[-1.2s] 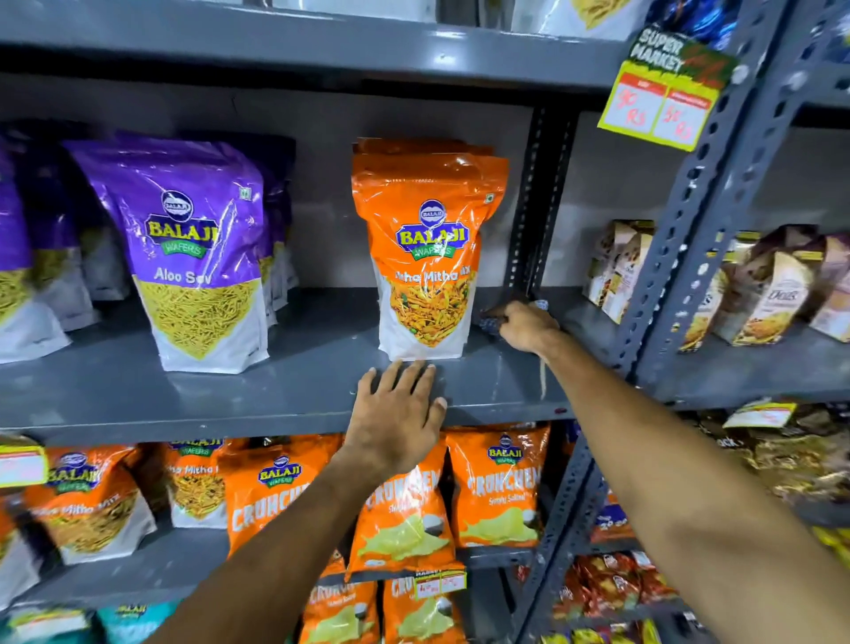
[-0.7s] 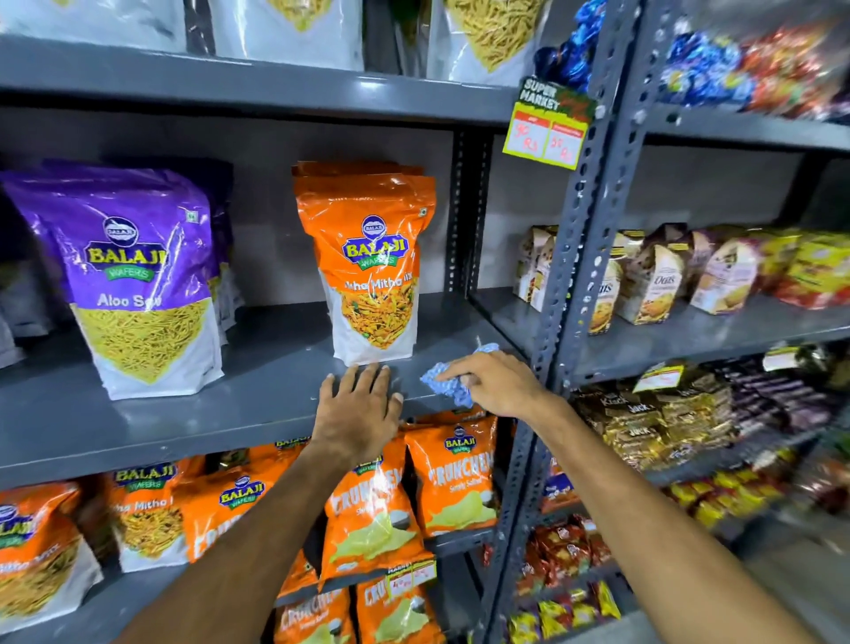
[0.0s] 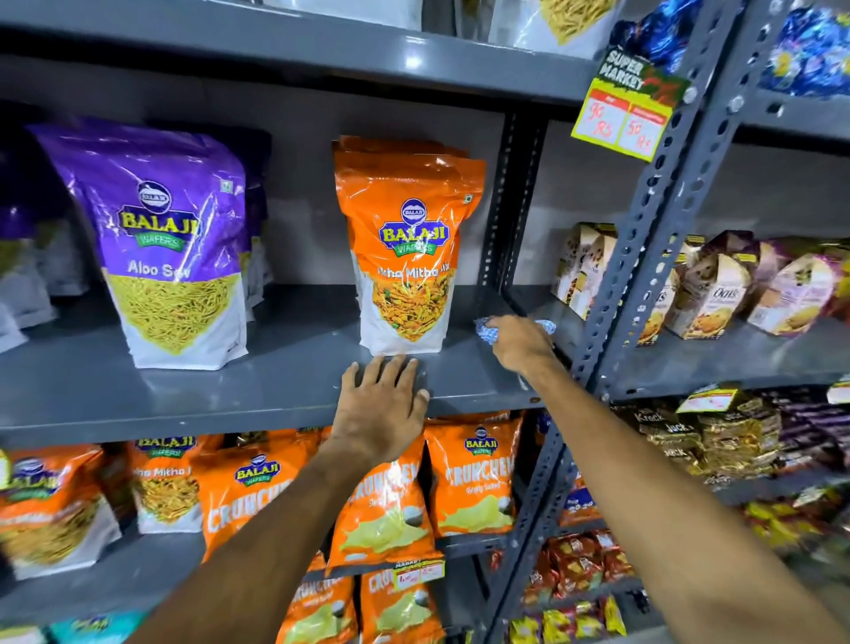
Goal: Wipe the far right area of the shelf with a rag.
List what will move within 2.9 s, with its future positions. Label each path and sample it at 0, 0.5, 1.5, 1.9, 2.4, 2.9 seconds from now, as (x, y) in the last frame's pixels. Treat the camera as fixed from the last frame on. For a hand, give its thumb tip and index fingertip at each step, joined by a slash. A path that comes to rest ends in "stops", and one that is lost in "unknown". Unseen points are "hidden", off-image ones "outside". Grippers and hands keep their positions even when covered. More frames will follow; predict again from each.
blue and white checkered rag: (502, 331) (494, 387) (460, 415) (350, 449) (101, 551) (117, 560)
left hand: (423, 389)/(411, 356) (425, 389)/(413, 356) (423, 392)/(412, 356) (289, 455)/(279, 401) outside/(18, 534) (21, 643)/(47, 586)
right hand: (506, 342)/(490, 331) (517, 386)/(491, 370) (493, 427)/(458, 390) (381, 467)/(335, 420) (115, 581)/(89, 531) (90, 583)/(121, 560)

